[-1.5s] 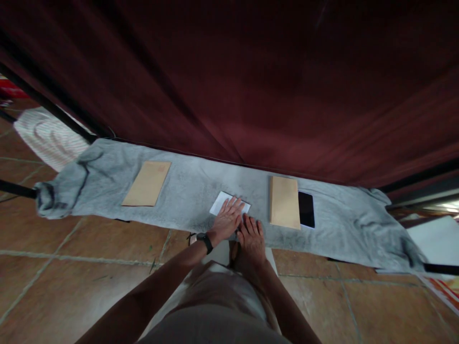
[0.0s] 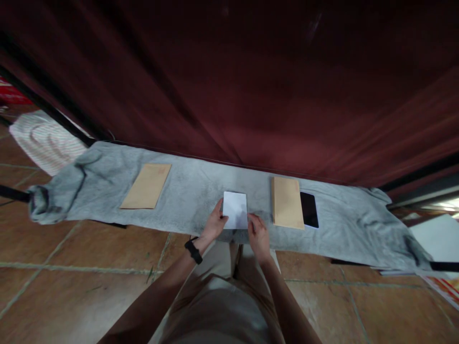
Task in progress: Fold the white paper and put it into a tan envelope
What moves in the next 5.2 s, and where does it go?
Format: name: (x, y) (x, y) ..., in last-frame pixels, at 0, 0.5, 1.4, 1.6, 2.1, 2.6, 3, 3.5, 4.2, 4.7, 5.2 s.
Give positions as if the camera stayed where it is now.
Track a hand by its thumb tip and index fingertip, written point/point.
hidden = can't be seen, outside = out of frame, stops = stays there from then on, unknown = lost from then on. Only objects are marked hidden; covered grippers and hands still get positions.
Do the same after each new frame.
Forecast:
folded white paper: (235, 210) (236, 204) (236, 205) (236, 204) (236, 206) (236, 205) (236, 205) (236, 207) (241, 199) (235, 213) (234, 209)
left hand: (227, 217)/(226, 199) (235, 223)/(237, 211) (244, 243)/(242, 227) (246, 245)/(244, 227) (249, 246)/(248, 226) (243, 242)/(245, 228) (245, 232)/(246, 218) (225, 221)/(226, 210) (233, 207)/(233, 206) (220, 209)/(220, 202) (222, 209)/(219, 204)
right hand: (251, 223)/(245, 216) (245, 221)/(240, 212) (229, 210)/(225, 200) (237, 220)/(231, 209) (244, 209)/(243, 199) (248, 232)/(242, 223) (248, 236)/(242, 228) (247, 237)/(242, 227) (249, 219)/(244, 213) (248, 223)/(249, 218) (243, 225)/(241, 212)

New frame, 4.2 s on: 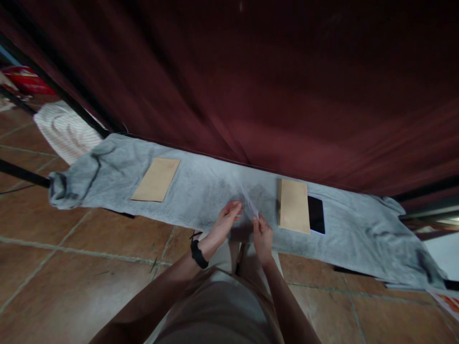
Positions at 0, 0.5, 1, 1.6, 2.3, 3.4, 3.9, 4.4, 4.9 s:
folded white paper: (248, 199) (241, 212) (240, 208) (239, 211) (238, 212) (239, 213) (236, 213) (240, 213) (242, 213)
left hand: (239, 206)/(239, 205) (226, 207)/(226, 201) (228, 207)/(225, 202) (227, 217)/(226, 208) (245, 219)/(242, 205) (240, 221)/(243, 209) (244, 226)/(249, 214) (233, 224)/(234, 209) (232, 221)/(230, 205)
right hand: (255, 219)/(250, 213) (253, 224)/(254, 219) (248, 224)/(247, 211) (246, 226)/(243, 215) (245, 226)/(245, 215) (246, 223)/(252, 210) (250, 224)/(252, 211) (256, 215)/(254, 207) (255, 209)/(254, 209)

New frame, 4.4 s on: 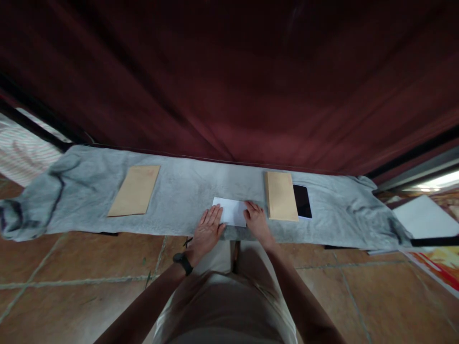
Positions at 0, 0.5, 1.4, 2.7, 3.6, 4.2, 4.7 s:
folded white paper: (230, 212) (232, 212) (241, 227) (230, 211) stops
left hand: (224, 225)/(224, 210) (222, 221)/(219, 206) (219, 219)/(226, 209) (215, 215)/(214, 209) (227, 219)/(226, 205) (231, 216)/(235, 205) (224, 215)/(221, 202)
right hand: (246, 212)/(243, 204) (245, 206)/(244, 206) (251, 215)/(251, 219) (235, 222)/(232, 210) (233, 229)/(231, 216) (237, 218)/(236, 205) (237, 218)/(236, 205)

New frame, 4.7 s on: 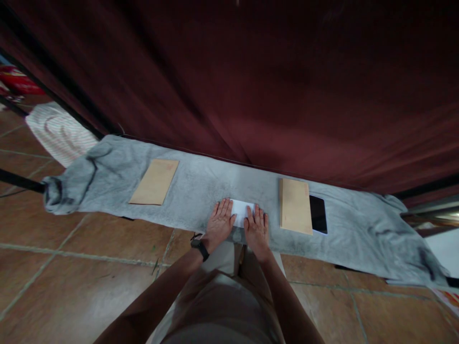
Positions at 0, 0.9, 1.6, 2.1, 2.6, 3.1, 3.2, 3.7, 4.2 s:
left hand: (235, 217)/(233, 203) (237, 234)/(240, 218) (229, 242)/(232, 223) (237, 210)/(240, 201) (238, 208)/(239, 204) (237, 211)/(238, 205) (236, 212)/(238, 206) (246, 238)/(246, 220) (246, 247)/(242, 222)
right hand: (247, 221)/(248, 208) (245, 235)/(245, 221) (248, 238)/(244, 226) (247, 237)/(244, 225) (248, 238)/(244, 225) (247, 236)/(244, 225) (247, 237)/(245, 225) (247, 238)/(244, 226) (244, 226)/(242, 214)

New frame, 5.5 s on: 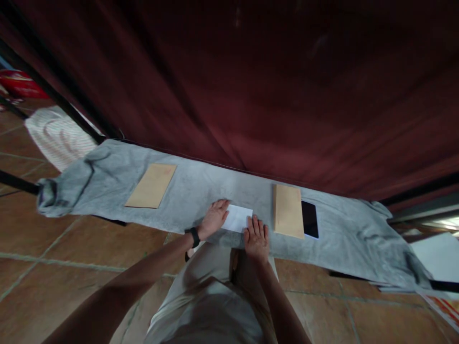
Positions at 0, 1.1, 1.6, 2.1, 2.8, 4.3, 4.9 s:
left hand: (227, 212)/(231, 203) (235, 223)/(231, 220) (230, 208)/(225, 210) (227, 207)/(220, 210) (232, 210)/(236, 209) (223, 206)/(221, 202) (223, 214)/(222, 207)
right hand: (248, 231)/(250, 218) (247, 222)/(243, 218) (248, 225)/(247, 226) (249, 228)/(249, 230) (237, 235)/(237, 235) (243, 228)/(246, 233) (247, 223)/(249, 227)

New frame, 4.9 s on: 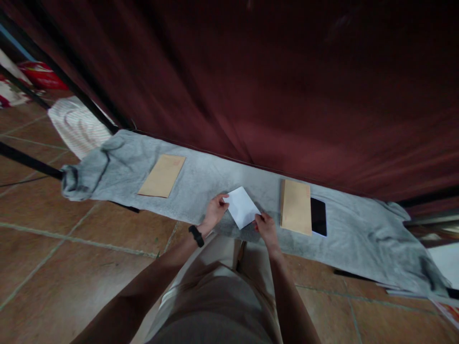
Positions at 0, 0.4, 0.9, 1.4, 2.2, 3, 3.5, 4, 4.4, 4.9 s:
left hand: (229, 206)/(229, 199) (228, 203)/(223, 191) (241, 206)/(238, 201) (233, 207)/(233, 194) (245, 208)/(246, 196) (234, 215)/(234, 205) (241, 212)/(237, 199) (227, 207)/(227, 196) (226, 206)/(229, 195) (240, 230)/(242, 214)
right hand: (253, 216)/(255, 220) (256, 210)/(256, 214) (244, 226)/(239, 225) (239, 232)/(237, 221) (239, 235)/(237, 223) (248, 229)/(248, 217) (255, 224)/(250, 213) (258, 216)/(258, 208) (244, 221)/(245, 210) (248, 223)/(252, 210)

